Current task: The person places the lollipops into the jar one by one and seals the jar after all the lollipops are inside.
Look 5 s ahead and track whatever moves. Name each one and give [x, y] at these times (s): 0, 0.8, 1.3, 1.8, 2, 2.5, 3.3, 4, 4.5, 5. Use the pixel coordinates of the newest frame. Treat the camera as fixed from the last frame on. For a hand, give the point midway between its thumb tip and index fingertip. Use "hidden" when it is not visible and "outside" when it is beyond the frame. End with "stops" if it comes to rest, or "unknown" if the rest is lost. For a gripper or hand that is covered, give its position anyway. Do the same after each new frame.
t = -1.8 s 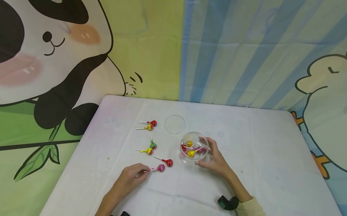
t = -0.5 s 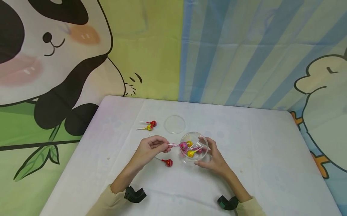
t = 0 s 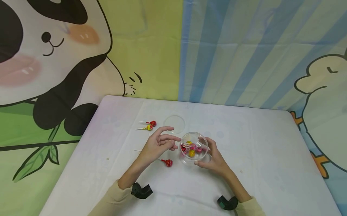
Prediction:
red lollipop: [168, 163] [168, 163] [168, 163] [168, 163] [168, 163] [169, 161] [167, 156] [183, 148] [193, 155] hidden
left hand: [173, 136] [163, 150] [158, 158] [157, 163] [157, 164] [160, 165] [155, 158] [170, 148] [179, 144] [167, 142]

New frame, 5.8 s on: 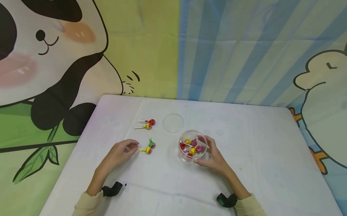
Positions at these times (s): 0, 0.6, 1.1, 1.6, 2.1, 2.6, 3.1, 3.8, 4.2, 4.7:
yellow lollipop: [147, 151] [146, 151] [143, 153] [145, 150] [154, 149] [178, 149] [187, 149] stops
left hand: [135, 148] [134, 155] [132, 154] [130, 151] [139, 151] [163, 150] [170, 143] [151, 141] [144, 136] [145, 138]

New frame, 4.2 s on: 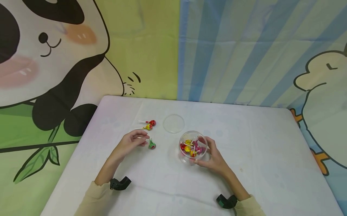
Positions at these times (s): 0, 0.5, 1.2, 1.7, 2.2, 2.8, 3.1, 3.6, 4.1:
green lollipop: [152, 145] [152, 145] [148, 148] [149, 145] [150, 141] [174, 137] [181, 138] [187, 149] [186, 159]
left hand: [145, 137] [146, 139] [144, 144] [141, 144] [139, 141] [159, 140] [166, 140] [174, 145] [160, 142]

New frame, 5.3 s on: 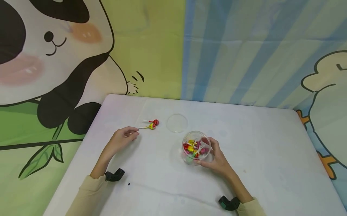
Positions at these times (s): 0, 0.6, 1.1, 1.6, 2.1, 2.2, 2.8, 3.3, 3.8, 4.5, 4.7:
yellow lollipop: [151, 127] [151, 126] [151, 126] [151, 127] [153, 130] [154, 130] [164, 135] [178, 142] [190, 152] stops
left hand: [136, 133] [139, 128] [140, 128] [140, 127] [141, 128] [141, 128] [148, 134] [163, 140] [173, 134] [162, 134] [160, 134]

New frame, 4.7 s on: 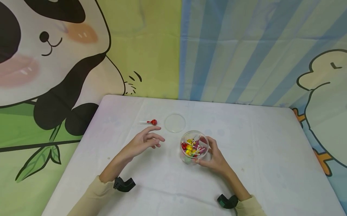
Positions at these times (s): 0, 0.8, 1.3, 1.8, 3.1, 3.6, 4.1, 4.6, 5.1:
red lollipop: [153, 122] [153, 122] [153, 122] [153, 122] [157, 127] [168, 131] [182, 139] [188, 138] [195, 151]
left hand: [158, 134] [154, 135] [150, 132] [139, 122] [144, 126] [153, 130] [167, 136] [173, 135] [183, 130]

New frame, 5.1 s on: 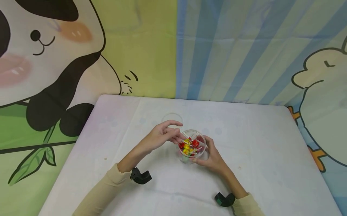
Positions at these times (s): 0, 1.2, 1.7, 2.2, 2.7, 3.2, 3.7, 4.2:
clear round jar lid: [172, 121] [172, 121] [172, 122] [172, 123] [176, 124] [187, 142] [191, 143] [191, 143]
left hand: [180, 130] [171, 121] [171, 127] [172, 126] [175, 129] [184, 147] stops

